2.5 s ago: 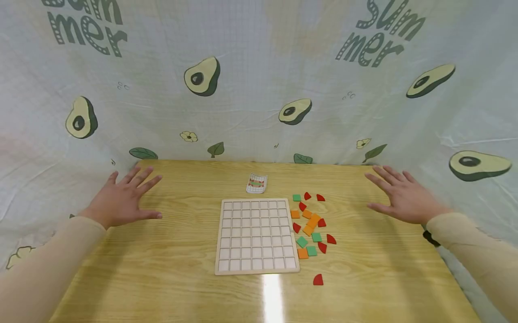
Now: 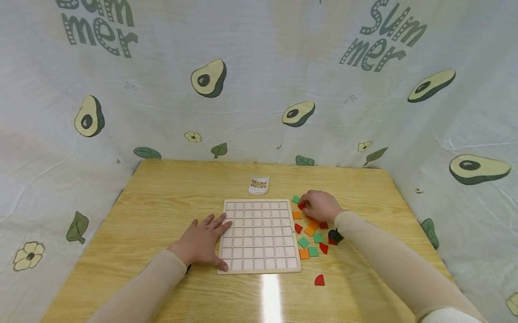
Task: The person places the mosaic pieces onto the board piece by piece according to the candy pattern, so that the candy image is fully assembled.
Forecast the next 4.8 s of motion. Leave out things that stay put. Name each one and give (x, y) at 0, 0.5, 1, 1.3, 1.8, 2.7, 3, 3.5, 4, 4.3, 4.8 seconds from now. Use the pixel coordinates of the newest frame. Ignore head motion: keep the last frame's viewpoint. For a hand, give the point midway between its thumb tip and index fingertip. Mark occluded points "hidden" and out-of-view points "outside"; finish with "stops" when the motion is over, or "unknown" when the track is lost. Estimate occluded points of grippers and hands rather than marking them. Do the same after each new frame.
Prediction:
red quarter-circle tile: (302, 205) (303, 206) (302, 205) (301, 206) (301, 205) (302, 205) (300, 203) (248, 209) (230, 219) (228, 222) (228, 223)
right hand: (304, 210) (302, 210) (301, 209) (302, 210) (302, 210) (303, 209) (298, 207) (246, 213) (228, 223) (229, 222) (233, 222)

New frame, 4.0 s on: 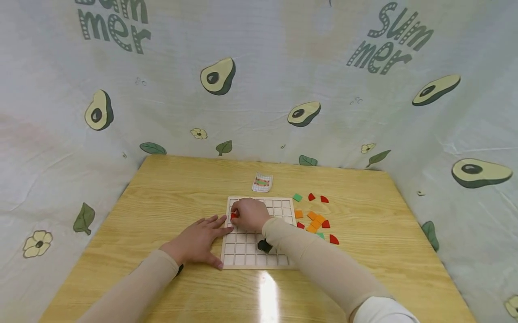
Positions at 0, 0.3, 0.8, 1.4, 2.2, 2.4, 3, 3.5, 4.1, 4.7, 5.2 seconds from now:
red quarter-circle tile: (325, 224) (325, 224) (325, 224) (326, 224) (326, 224) (327, 224) (329, 222) (321, 220) (319, 221) (300, 215) (256, 214)
right hand: (232, 219) (234, 219) (237, 218) (300, 216) (330, 227) (332, 228) (332, 227) (324, 225) (323, 225) (301, 220) (257, 217)

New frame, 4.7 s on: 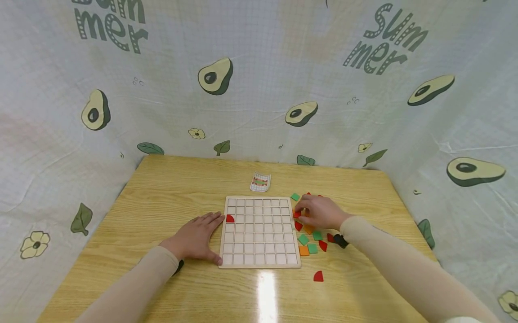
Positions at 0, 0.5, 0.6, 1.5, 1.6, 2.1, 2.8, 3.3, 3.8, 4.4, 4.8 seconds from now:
red quarter-circle tile: (297, 214) (254, 214) (246, 216) (239, 219) stops
right hand: (299, 219) (255, 217) (248, 218) (239, 221) (239, 221) (240, 221) (311, 214) (322, 221) stops

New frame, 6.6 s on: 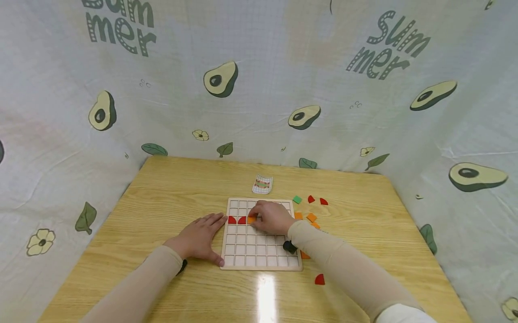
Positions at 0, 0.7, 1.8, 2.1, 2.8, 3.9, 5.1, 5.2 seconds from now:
orange square tile: (312, 217) hidden (314, 218) (314, 217) (314, 217) (296, 210) (260, 221) (261, 221)
right hand: (251, 223) (294, 216) (318, 219) (317, 220) (317, 220) (298, 213) (260, 224) (261, 224)

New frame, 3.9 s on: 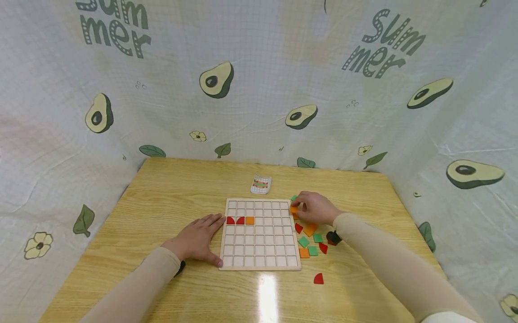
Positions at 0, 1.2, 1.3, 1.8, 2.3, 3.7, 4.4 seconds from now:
orange square tile: (294, 210) (258, 220) stops
red quarter-circle tile: (331, 242) (331, 242) (331, 242) (331, 242) (331, 242) (330, 232) (282, 217)
right hand: (296, 212) (258, 224) (259, 224) (288, 213) (327, 225) (331, 237) (282, 221)

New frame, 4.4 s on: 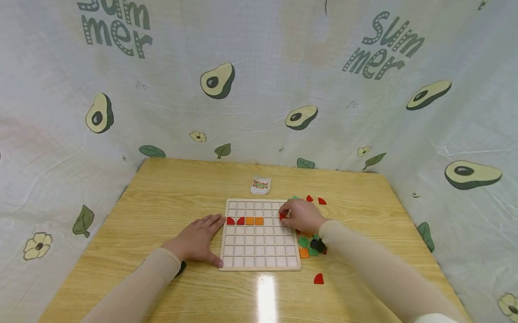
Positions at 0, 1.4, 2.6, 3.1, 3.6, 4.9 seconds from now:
red quarter-circle tile: (282, 217) (268, 221) stops
red quarter-circle tile: (322, 201) (322, 201) (322, 201) (320, 202) (320, 208) (278, 221)
right hand: (282, 221) (273, 222) (326, 208) (321, 207) (324, 212) (279, 223)

